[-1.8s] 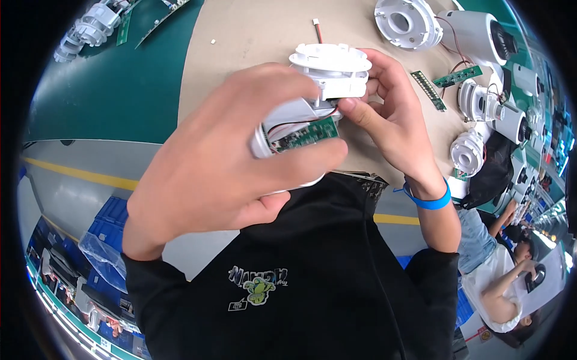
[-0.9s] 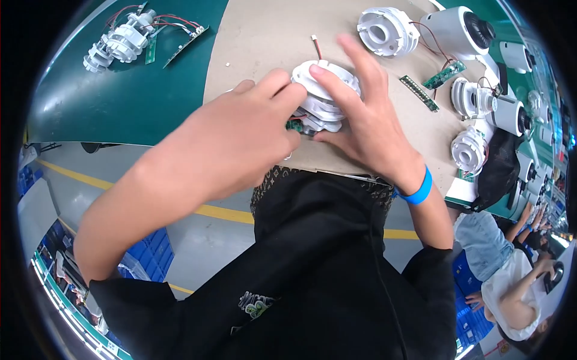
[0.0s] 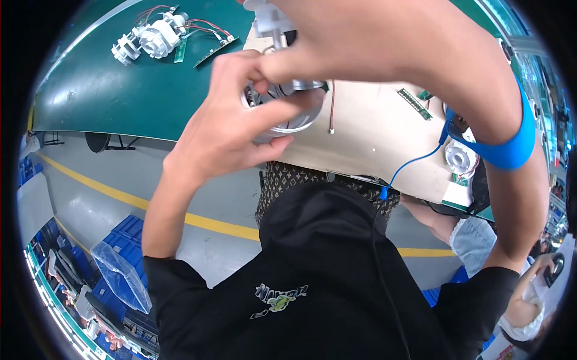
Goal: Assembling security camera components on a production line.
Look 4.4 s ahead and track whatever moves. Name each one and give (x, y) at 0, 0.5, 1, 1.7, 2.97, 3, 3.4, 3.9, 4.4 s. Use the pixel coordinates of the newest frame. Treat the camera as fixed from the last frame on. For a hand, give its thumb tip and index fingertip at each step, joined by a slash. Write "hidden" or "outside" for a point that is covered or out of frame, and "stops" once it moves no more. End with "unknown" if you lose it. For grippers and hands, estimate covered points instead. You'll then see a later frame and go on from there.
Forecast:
white open cylindrical housing: (283, 103) (267, 92) (284, 90) (291, 85) (337, 101) (336, 100) (330, 101) (320, 86) (332, 120)
white motor assembly: (273, 20) (257, 15) (339, 41) (369, 40) (419, 101) (417, 101) (404, 100) (392, 71) (373, 104)
green wired circuit board: (319, 93) (294, 77) (304, 79) (311, 78) (348, 94) (347, 94) (336, 92) (347, 91) hidden
left hand: (268, 132)/(308, 101) (278, 121)/(276, 86) (296, 112)/(276, 64) (309, 112)/(267, 40) (328, 123)/(342, 53) (329, 122)/(344, 53) (335, 126)/(336, 55) (327, 122)/(319, 24) (327, 145)/(361, 65)
right hand: (278, 33)/(299, 5) (236, 25)/outside (298, 4)/(337, 27) outside/(323, 24) (388, 54)/(376, 79) (388, 55)/(376, 79) (365, 70)/(369, 96) (415, 38)/(361, 65) (394, 73)/(369, 99)

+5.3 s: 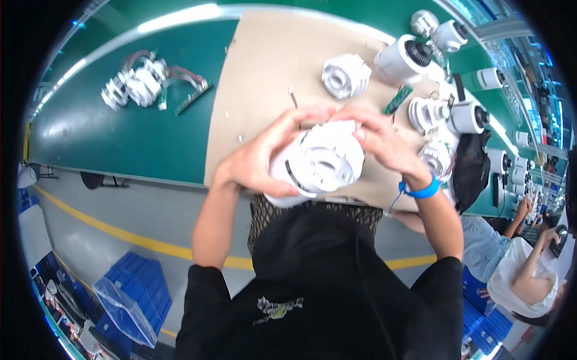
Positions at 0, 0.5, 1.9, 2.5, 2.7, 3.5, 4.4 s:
white open cylindrical housing: (293, 175) (295, 147) (303, 141) (277, 159) (284, 158) (286, 154) (293, 169)
white motor assembly: (330, 155) (336, 142) (323, 133) (314, 152) (320, 152) (316, 152) (313, 165)
white camera body with black dome: (449, 36) (449, 36) (452, 3) (267, 101) (283, 94) (267, 95) (267, 95)
white motor assembly: (424, 22) (424, 22) (424, 22) (424, 22) (424, 22) outside (415, 136)
left hand: (300, 196)/(325, 109) outside outside (269, 121)/(253, 70) (278, 115)/(273, 51) outside (392, 139)/(421, 119)
right hand: (349, 134)/(332, 122) (363, 133)/(340, 123) (341, 125)/(324, 120) (333, 137)/(316, 129) (338, 141)/(321, 132) (333, 143)/(315, 135) (325, 139)/(316, 151)

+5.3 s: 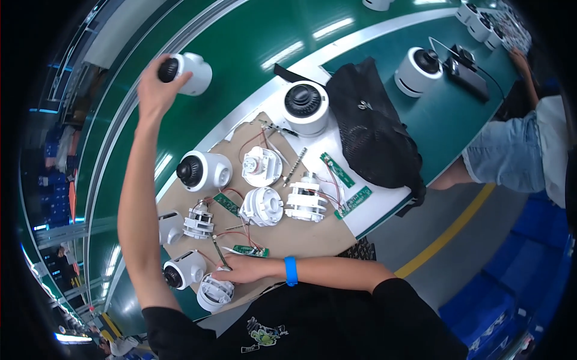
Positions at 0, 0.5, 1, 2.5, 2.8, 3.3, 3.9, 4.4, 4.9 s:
white motor assembly: (216, 288) (212, 287) (215, 282) (218, 284) (223, 276) (230, 282) (216, 285) (213, 283) (201, 273)
white camera body with black dome: (186, 74) (449, 131) (434, 131) stops
left hand: (188, 73)/(168, 55) (440, 147)/(455, 122) (405, 67)/(390, 59) (239, 176)/(194, 105) (238, 300)/(198, 286) (234, 298)/(196, 296) (232, 297)/(196, 292) (225, 293)/(196, 292) (227, 311)/(182, 287)
right hand: (213, 274)/(219, 273) (240, 279)/(233, 274) (209, 273)/(226, 277) (215, 267)/(225, 273) (220, 260)/(226, 265) (222, 284)/(221, 259) (224, 303)/(210, 264) (222, 302)/(209, 264) (218, 294)/(202, 264)

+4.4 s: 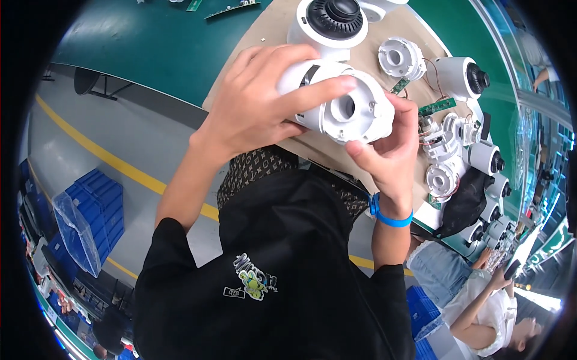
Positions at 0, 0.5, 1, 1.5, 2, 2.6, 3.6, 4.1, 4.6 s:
white open cylindrical housing: (305, 90) (306, 112) (299, 195) (285, 219) (300, 216) (296, 213) (294, 223) (290, 226) (295, 230)
white motor assembly: (357, 108) (376, 87) (370, 177) (344, 192) (352, 186) (350, 213) (340, 201) (324, 185) (328, 188)
green wired circuit board: hidden (300, 136) (304, 190) hidden hidden (302, 212) (283, 210) hidden hidden
left hand: (302, 119)/(346, 84) (313, 151)/(335, 48) (298, 216)/(338, 122) (289, 193)/(352, 165) (316, 208)/(346, 162) (290, 232)/(336, 168) (264, 237)/(329, 164) (285, 200)/(319, 173) (293, 196)/(326, 181)
right hand: (347, 141)/(380, 94) (362, 132)/(375, 80) (381, 189)/(365, 135) (357, 179)/(346, 166) (347, 219)/(356, 141) (367, 237)/(357, 169) (382, 219)/(346, 161) (324, 219)/(340, 155) (334, 210)/(352, 167)

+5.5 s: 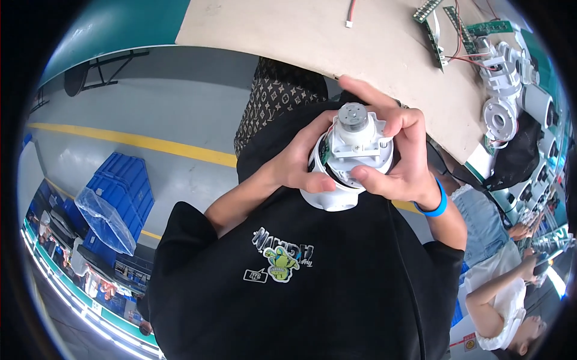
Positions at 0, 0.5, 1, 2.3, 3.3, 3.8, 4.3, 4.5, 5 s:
white open cylindrical housing: (335, 180) (333, 172) (336, 179) (340, 176) (387, 69) (380, 20) (351, 24) (351, 19) outside
white motor assembly: (359, 142) (377, 153) (386, 172) (400, 189) (457, 109) (417, 42) (419, 47) (423, 58) (430, 75)
green wired circuit board: (324, 153) (335, 161) (337, 185) (334, 186) (341, 119) (345, 62) (342, 78) (356, 88) (445, 48)
left hand: (332, 187)/(356, 116) (345, 190)/(346, 119) (340, 169)/(348, 139) (339, 207)/(352, 139) (371, 130)/(418, 8) (384, 51)/outside (342, 41)/outside (345, 38)/outside (350, 33)/outside
right hand: (349, 170)/(385, 127) (385, 166)/(404, 121) (394, 173)/(372, 135) (420, 172)/(386, 139) (441, 132)/(465, 108) (379, 87)/(386, 64) (379, 97)/(385, 88) (389, 101)/(399, 94) (470, 50)/(465, 38)

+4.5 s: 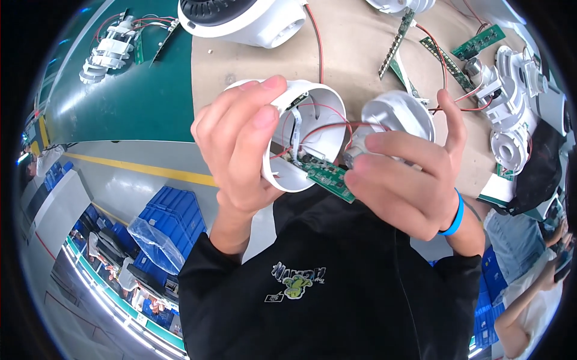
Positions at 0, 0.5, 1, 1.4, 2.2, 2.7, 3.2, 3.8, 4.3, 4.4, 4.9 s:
white open cylindrical housing: (302, 133) (294, 103) (287, 103) (281, 113) (284, 117) (291, 118) (302, 134) (284, 132) (244, 132) (241, 135) (258, 142)
white motor assembly: (392, 126) (385, 161) stops
green wired circuit board: (328, 178) (403, 120) (357, 75) hidden hidden hidden hidden hidden (342, 22) (342, 29) (297, 159)
left hand: (315, 131)/(267, 93) (318, 124)/(265, 47) (306, 134)/(270, 52) (297, 131)/(255, 46) (314, 152)/(267, 53) (326, 155)/(263, 45) (333, 165)/(283, 64) (312, 170)/(255, 63) (290, 170)/(195, 63) (295, 176)/(193, 71) (292, 173)/(246, 77)
right hand: (364, 177)/(362, 180) (433, 111)/(428, 94) (375, 51)/(374, 9) (296, 69)/(288, 55) (296, 76)/(291, 65) (305, 82)/(298, 62) (311, 91)/(288, 64) (330, 88)/(306, 74) (383, 67)/(341, 17) (382, 72)/(342, 19) (364, 180)/(328, 147)

